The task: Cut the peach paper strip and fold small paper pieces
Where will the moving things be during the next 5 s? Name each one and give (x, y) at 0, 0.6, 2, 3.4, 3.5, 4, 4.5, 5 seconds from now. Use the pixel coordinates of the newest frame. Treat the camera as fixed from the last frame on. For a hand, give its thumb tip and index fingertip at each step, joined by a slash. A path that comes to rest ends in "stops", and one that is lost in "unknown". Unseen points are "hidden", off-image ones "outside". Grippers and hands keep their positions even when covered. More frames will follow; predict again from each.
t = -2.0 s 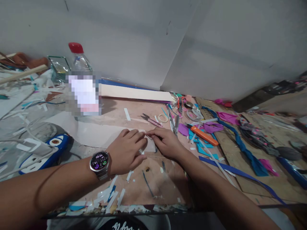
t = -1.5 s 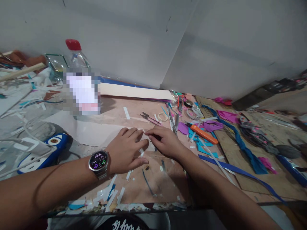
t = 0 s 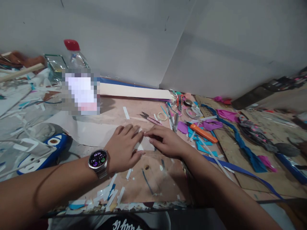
right hand: (150, 139)/(144, 136) (152, 140)/(147, 139) (150, 137)/(145, 134) (153, 134)/(144, 137) (153, 134)/(144, 136) (157, 140)/(148, 142) (158, 139)/(151, 144) (157, 141)/(154, 146)

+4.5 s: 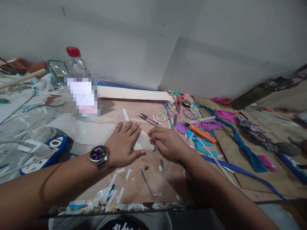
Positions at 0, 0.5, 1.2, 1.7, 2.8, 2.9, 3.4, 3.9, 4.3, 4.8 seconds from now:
left hand: (145, 152)/(142, 129) (146, 154)/(147, 131) (145, 156)/(148, 134) (145, 155)/(147, 134) (145, 154)/(148, 134) (145, 154)/(148, 134) (144, 144)/(142, 123) (144, 141)/(144, 121) (146, 143)/(148, 140) (143, 142)/(143, 145)
right hand: (156, 140)/(150, 145) (156, 141)/(153, 147) (157, 133)/(151, 134) (155, 136)/(150, 134) (154, 139)/(147, 135) (155, 139)/(146, 136) (162, 132)/(153, 131) (154, 134)/(155, 133) (149, 143)/(147, 141) (147, 145)/(144, 141)

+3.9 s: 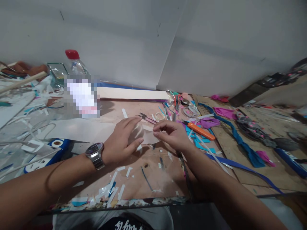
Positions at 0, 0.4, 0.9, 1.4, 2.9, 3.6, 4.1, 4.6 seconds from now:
left hand: (143, 139)/(143, 120) (145, 141)/(147, 138) (142, 140)/(143, 143) stops
right hand: (153, 132)/(154, 131) (148, 141)/(146, 139) (147, 143)/(143, 139) (145, 140)/(143, 135) (145, 141)/(142, 140) (145, 139)/(146, 141) stops

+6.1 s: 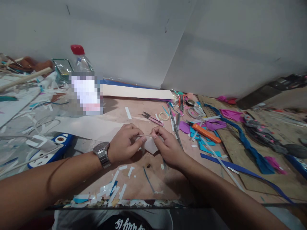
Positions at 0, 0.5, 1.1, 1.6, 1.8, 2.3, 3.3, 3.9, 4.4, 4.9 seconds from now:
left hand: (146, 138)/(144, 141) (146, 138)/(144, 141) (140, 140)/(143, 141) (137, 140)/(143, 141) (145, 143)/(144, 142) (147, 139)/(144, 142) (147, 140)/(146, 142) (148, 140)/(146, 145) (146, 138)/(144, 145) (146, 137)/(143, 145)
right hand: (153, 134)/(153, 138) (150, 138)/(148, 139) (150, 140)/(148, 140) (150, 140)/(148, 141) (150, 140)/(148, 141) (150, 140)/(147, 141) (149, 138)/(149, 139) (148, 139)/(147, 141) stops

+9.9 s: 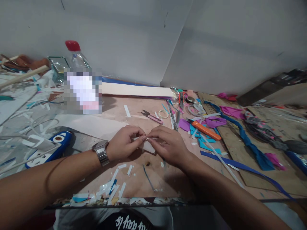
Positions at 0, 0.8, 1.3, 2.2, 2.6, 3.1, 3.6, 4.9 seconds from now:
left hand: (147, 137)/(145, 141) (147, 137)/(145, 140) (147, 136)/(145, 138) (148, 139)/(147, 139) (148, 143)/(145, 143) (148, 143)/(146, 143) (148, 143)/(145, 143) (147, 138)/(145, 140)

